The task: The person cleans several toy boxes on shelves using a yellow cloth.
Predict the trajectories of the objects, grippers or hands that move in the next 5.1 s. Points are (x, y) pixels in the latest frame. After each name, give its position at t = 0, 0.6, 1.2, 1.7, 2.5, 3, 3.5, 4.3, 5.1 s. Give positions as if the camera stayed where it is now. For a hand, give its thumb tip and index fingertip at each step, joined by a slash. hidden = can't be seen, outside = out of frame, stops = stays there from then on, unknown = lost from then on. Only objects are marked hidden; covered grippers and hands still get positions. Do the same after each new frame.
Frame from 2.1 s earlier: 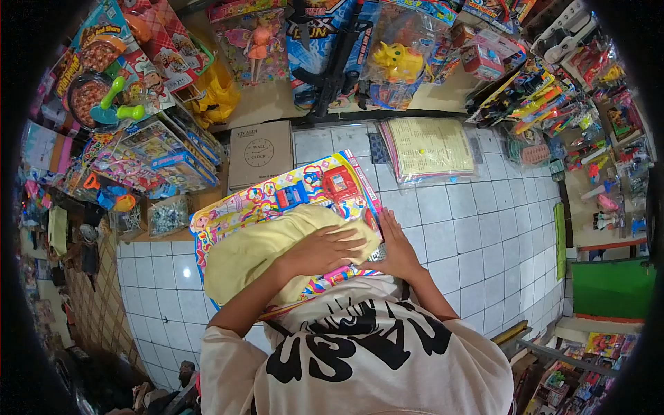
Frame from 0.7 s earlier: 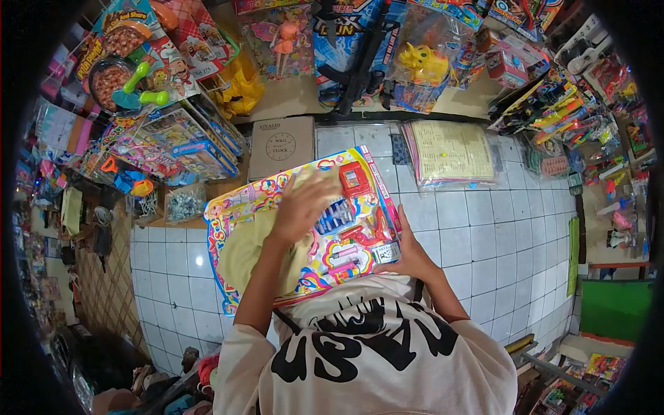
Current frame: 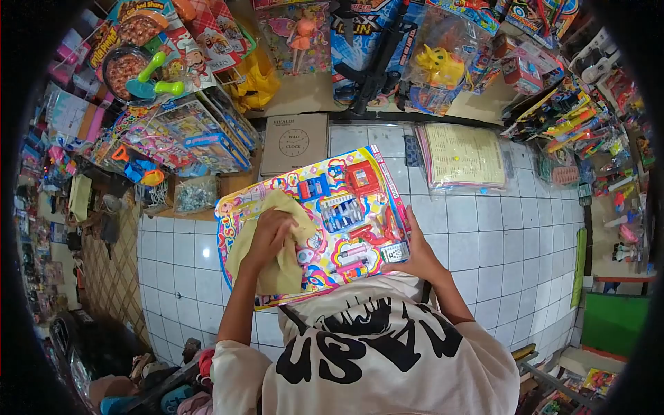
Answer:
yellow cloth: (268, 244) (270, 235) (266, 236) (266, 232) (266, 231) (258, 236) stops
doctor set toy pack: (313, 226) (310, 227) (309, 224) (307, 223) (304, 224) stops
left hand: (287, 224)/(293, 224) (327, 223)/(335, 214) (329, 216)/(336, 205) (305, 240)/(307, 237) (305, 244)/(310, 242) (292, 235)/(301, 228) (319, 236)/(325, 218) (319, 230)/(321, 213) (302, 236)/(305, 226)
right hand: (385, 270)/(412, 209) (383, 270)/(406, 208) (376, 267)/(388, 205) (374, 263)/(385, 204) (375, 260)/(386, 205) stops

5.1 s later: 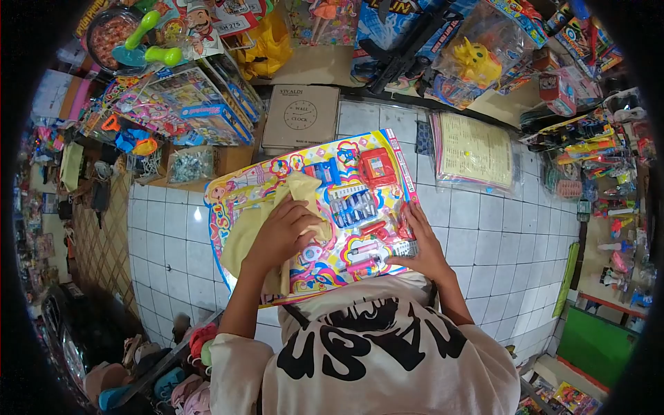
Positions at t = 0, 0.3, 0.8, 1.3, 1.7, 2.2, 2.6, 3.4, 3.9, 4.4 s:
yellow cloth: (259, 230) (262, 234) (269, 230) (282, 230) (275, 237) (286, 239) (294, 243) (283, 234) (216, 247) (263, 251)
left hand: (312, 236)/(317, 225) (322, 209)/(321, 200) (348, 209)/(351, 180) (344, 254)/(359, 239) (330, 263)/(342, 246) (333, 286)/(343, 271) (362, 283)/(373, 270) (358, 263)/(374, 249) (158, 270)/(154, 242) (323, 257)/(336, 243)
right hand: (389, 263)/(406, 208) (389, 263)/(406, 209) (389, 262)/(406, 209) (389, 262)/(406, 209) (388, 261)/(405, 210) (389, 262)/(405, 211) (383, 246)/(380, 217) (380, 232)/(378, 202) stops

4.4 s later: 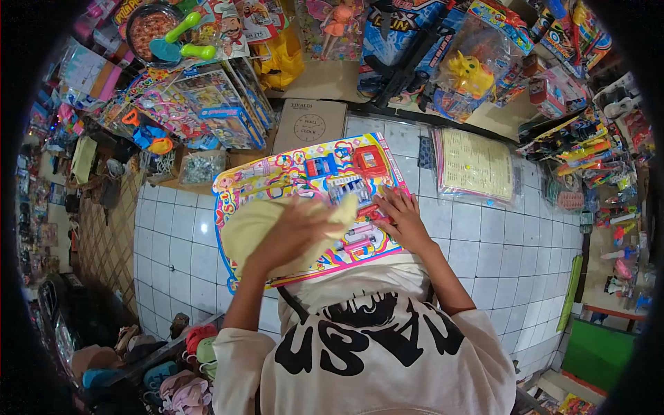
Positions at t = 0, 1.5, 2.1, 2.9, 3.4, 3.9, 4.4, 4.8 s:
yellow cloth: (270, 230) (273, 218) (264, 210) (262, 222) (269, 220) (225, 215) (354, 184) (362, 176)
doctor set toy pack: (313, 211) (315, 211) (314, 209) (313, 207) (312, 208) (312, 210) (307, 207) (340, 210)
left hand: (325, 239)/(338, 227) (324, 236)/(336, 230) (314, 227)/(325, 218) (307, 260)/(310, 254) (278, 241)/(263, 213) (213, 219)/(213, 206) (334, 200)/(340, 175) (353, 190)/(353, 166)

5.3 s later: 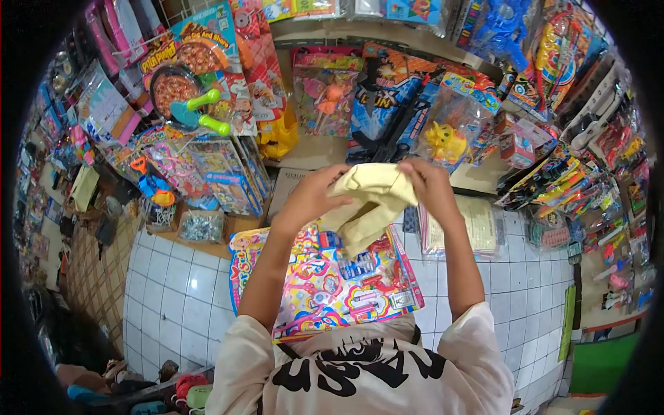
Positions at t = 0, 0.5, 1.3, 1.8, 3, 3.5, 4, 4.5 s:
yellow cloth: (371, 197) (403, 92) (398, 113) stops
doctor set toy pack: (327, 280) (327, 280) (329, 262) (294, 269) (293, 187) (345, 188) (343, 189) (315, 195)
doctor set toy pack: (174, 166) (174, 166) (174, 166) (174, 166) (174, 166) (174, 166) (175, 160) (158, 187)
left hand: (349, 194)/(350, 171) (389, 59)/(381, 44) (259, 241)/(243, 230) (227, 258)/(216, 250) (237, 195)/(232, 184) (159, 142)/(159, 130) (163, 133)/(167, 127) (139, 167)/(142, 158)
right hand: (402, 168)/(403, 167) (460, 68)/(455, 71) (372, 213)/(373, 198) (296, 224)/(299, 203) (383, 202)/(387, 197) (403, 207)/(404, 203) (393, 208)/(395, 204) (376, 210)/(377, 206)

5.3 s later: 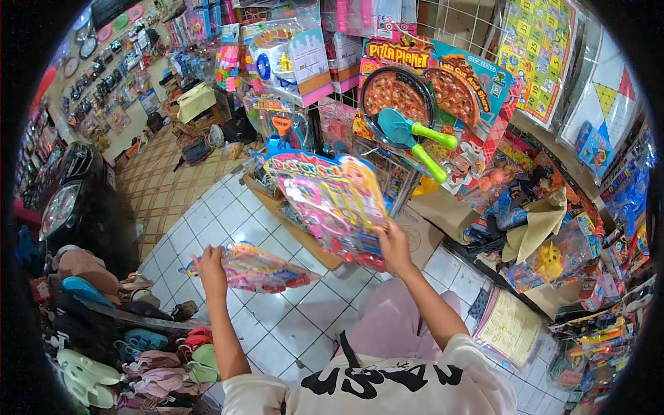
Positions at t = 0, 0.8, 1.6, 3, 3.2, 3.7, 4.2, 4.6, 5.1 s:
doctor set toy pack: (332, 210) (298, 173) (322, 163) (331, 145) (332, 143) (372, 172) stops
doctor set toy pack: (254, 270) (252, 276) (261, 287) (282, 281) (287, 279) (296, 254) (348, 228) (423, 297) (450, 327)
left hand: (218, 259)/(222, 249) (232, 279)/(237, 266) (239, 288)/(243, 279) (269, 282)/(276, 274) (270, 283)/(277, 276) (284, 256)/(293, 245) (231, 184)/(230, 166) (314, 240)/(309, 230) (377, 272)/(378, 264)
right hand: (375, 228)/(376, 222) (322, 180)/(325, 173) (330, 183)/(344, 175) (349, 157)/(346, 159) (353, 150)/(350, 154) (346, 250)/(342, 224) (413, 262)/(413, 250) (496, 299)/(484, 291) (505, 343)/(496, 342)

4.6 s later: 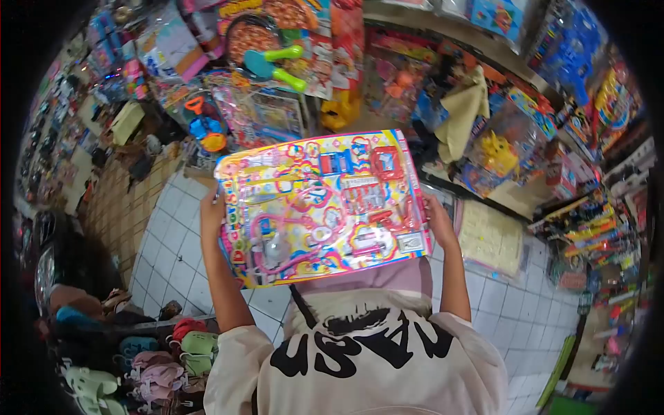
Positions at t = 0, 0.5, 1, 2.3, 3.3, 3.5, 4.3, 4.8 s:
yellow cloth: (463, 114) (463, 114) (461, 113) (379, 215) (383, 244) (381, 243) (371, 242) (378, 252)
doctor set toy pack: (322, 207) (383, 236) (378, 238) (383, 235) (383, 235) (383, 235) (375, 232) (381, 236)
left hand: (222, 190)/(219, 184) (297, 204)/(297, 197) (290, 204)/(284, 194) (338, 192)/(332, 160) (324, 292)/(334, 261) (342, 273)/(342, 234) (305, 208)/(305, 196) (319, 214)/(312, 199)
right hand: (431, 197)/(417, 193) (466, 247)/(457, 248) (463, 119)/(481, 114) (440, 188)/(437, 180) (415, 300)/(408, 278) (398, 266)/(395, 244) (324, 233)/(327, 207) (361, 252)/(366, 226)

